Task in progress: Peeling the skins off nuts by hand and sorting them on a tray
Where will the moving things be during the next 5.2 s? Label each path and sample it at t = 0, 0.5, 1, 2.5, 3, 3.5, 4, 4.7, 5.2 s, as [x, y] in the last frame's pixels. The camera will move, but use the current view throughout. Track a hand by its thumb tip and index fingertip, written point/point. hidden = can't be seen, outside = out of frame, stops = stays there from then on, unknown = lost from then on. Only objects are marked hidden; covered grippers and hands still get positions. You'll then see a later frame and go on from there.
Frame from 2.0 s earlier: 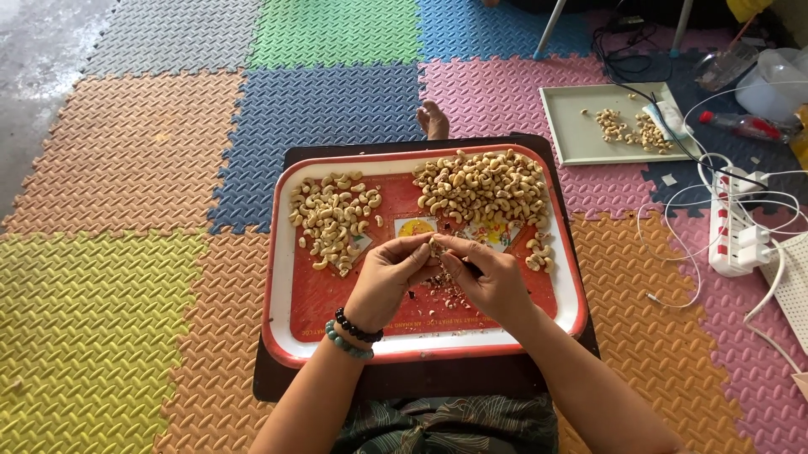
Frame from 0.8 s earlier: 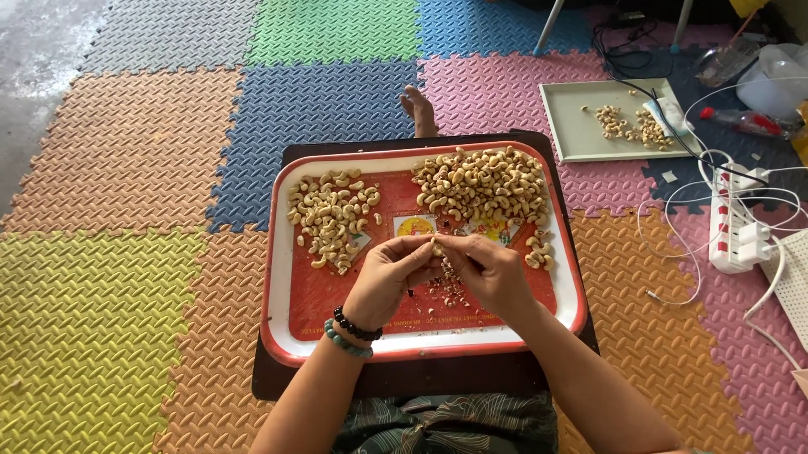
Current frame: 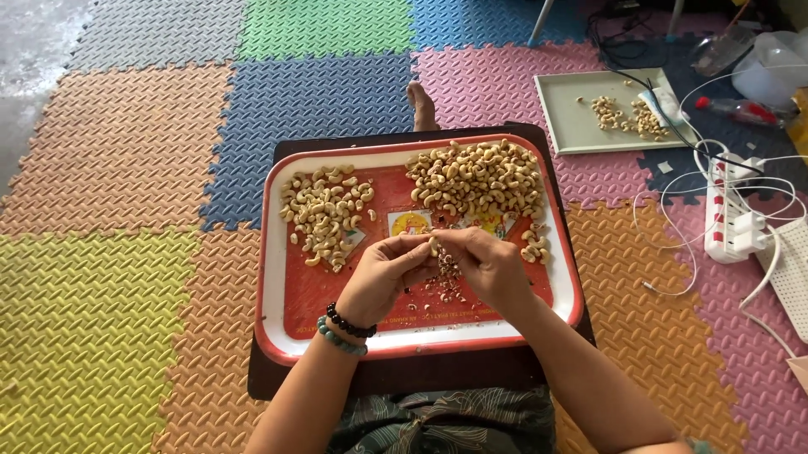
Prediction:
small dark peeling knife: [481, 245] [490, 230] [560, 243] [466, 253] [469, 256] [469, 258] [472, 261] [469, 258] [472, 254]
left hand: [423, 247]/[429, 239] [384, 220]/[381, 204] [399, 229]/[398, 210] [419, 238]/[423, 222] [427, 246]/[427, 226] [428, 250]/[426, 228] [431, 250]/[429, 233] [425, 247]/[423, 227] [430, 252]/[426, 233]
right hand: [447, 244]/[437, 234] [472, 224]/[471, 191] [518, 227]/[515, 184] [441, 250]/[438, 229] [437, 253]/[437, 226] [437, 254]/[435, 228] [436, 245]/[433, 226] [434, 254]/[433, 229] [439, 238]/[435, 228]

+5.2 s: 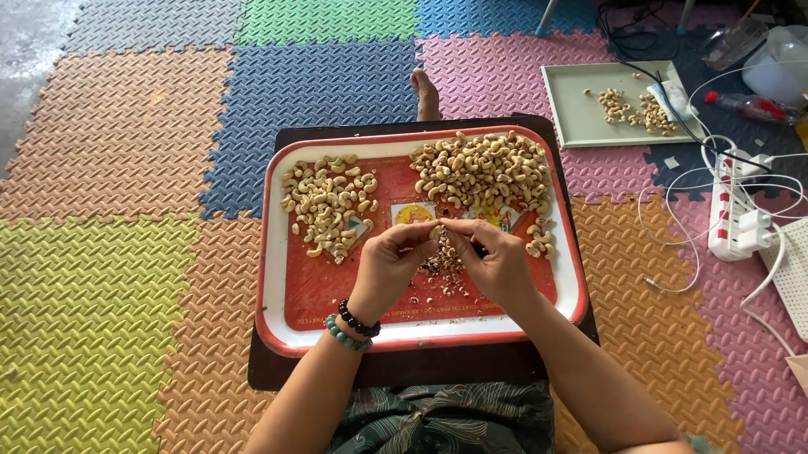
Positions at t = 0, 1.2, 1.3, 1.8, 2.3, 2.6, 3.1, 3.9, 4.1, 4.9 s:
left hand: [435, 245]/[432, 225] [425, 231]/[429, 212] stops

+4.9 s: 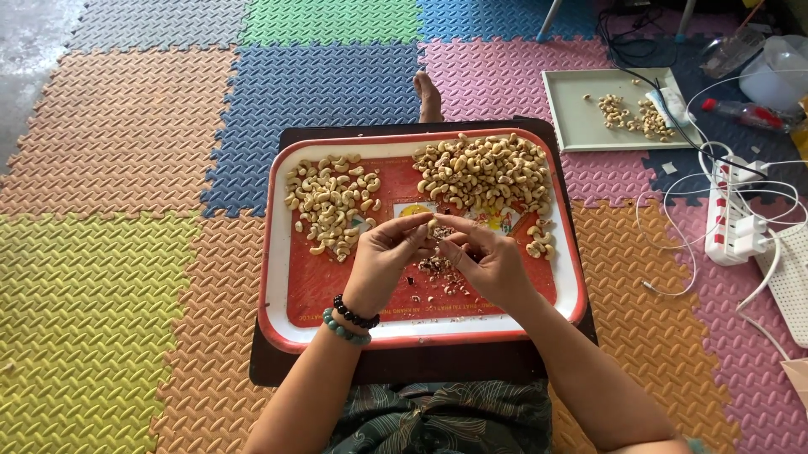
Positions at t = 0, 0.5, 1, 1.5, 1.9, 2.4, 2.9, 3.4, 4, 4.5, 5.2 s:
small dark peeling knife: [473, 253] [474, 252] [473, 251] [491, 254] [473, 249] [475, 249] [474, 248] [497, 255] [495, 253] [579, 227] [557, 233]
left hand: [423, 229]/[427, 215] [423, 232]/[429, 221] [422, 230]/[428, 222] [426, 231]/[432, 223] [422, 227]/[428, 217] [425, 231]/[430, 223] [423, 227]/[430, 219] [428, 237]/[436, 232] [428, 234]/[435, 229] [380, 206]/[379, 186] [431, 233]/[436, 222]
right hand: [442, 244]/[439, 218] [443, 240]/[439, 219] [441, 246]/[439, 220] [443, 234]/[431, 219] [443, 243]/[437, 213] [442, 240]/[438, 217] [445, 241]/[437, 215] [453, 238]/[438, 220] [451, 239]/[437, 225] [543, 190]/[558, 153] [516, 207]/[518, 166]

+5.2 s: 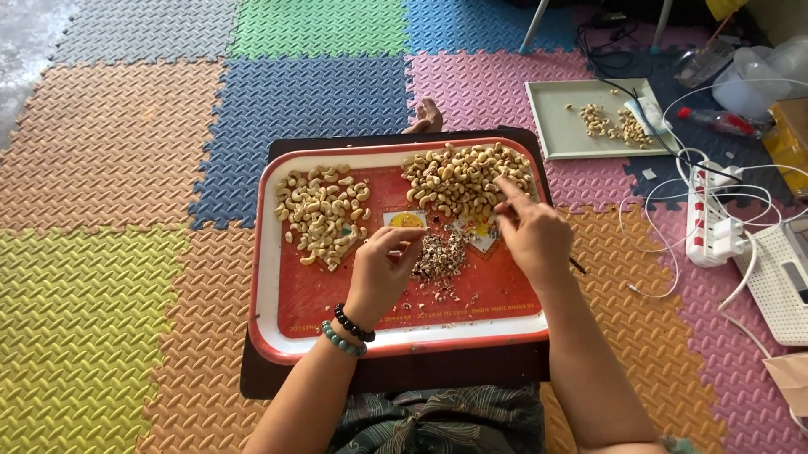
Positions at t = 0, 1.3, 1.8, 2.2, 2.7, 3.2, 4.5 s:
small dark peeling knife: [543, 240] [526, 216] [536, 234] [497, 242] [478, 247] [458, 254] [461, 253]
cashew nut: hidden hidden hidden [451, 229] [415, 229] [419, 232] [423, 234]
left hand: [419, 242]/[425, 231] [391, 227]/[393, 217] [418, 243]/[423, 233] [421, 244]/[425, 224] [414, 243]/[413, 214] [418, 243]/[415, 219] [423, 244]/[420, 223]
right hand: [502, 215]/[503, 175] [502, 208]/[507, 174] [495, 216]/[498, 175] [458, 230]/[458, 188] [444, 236]/[435, 212] [428, 246]/[425, 224] [433, 239]/[427, 225]

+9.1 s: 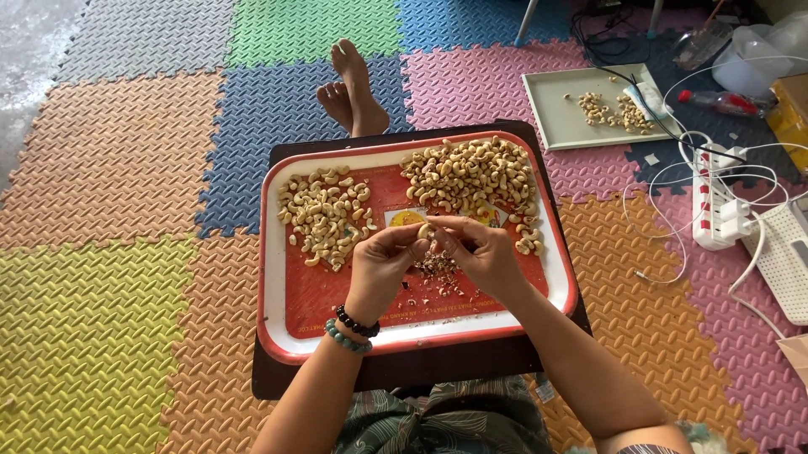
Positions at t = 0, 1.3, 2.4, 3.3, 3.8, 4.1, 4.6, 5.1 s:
small dark peeling knife: [466, 245] [536, 227] [464, 247] [461, 250] [463, 252] [483, 251] [464, 250] [466, 245]
left hand: [427, 243]/[421, 227] [401, 229]/[398, 208] [410, 227]/[416, 214] [421, 238]/[420, 223] [425, 241]/[424, 230] [424, 238]/[425, 232] [428, 240]/[423, 225] [418, 231]/[421, 219]
right hand: [436, 232]/[429, 218] [483, 212]/[488, 188] [436, 239]/[430, 215] [430, 244]/[424, 220] [430, 242]/[424, 224] [441, 238]/[429, 225] [434, 241]/[427, 220] [436, 234]/[427, 215]

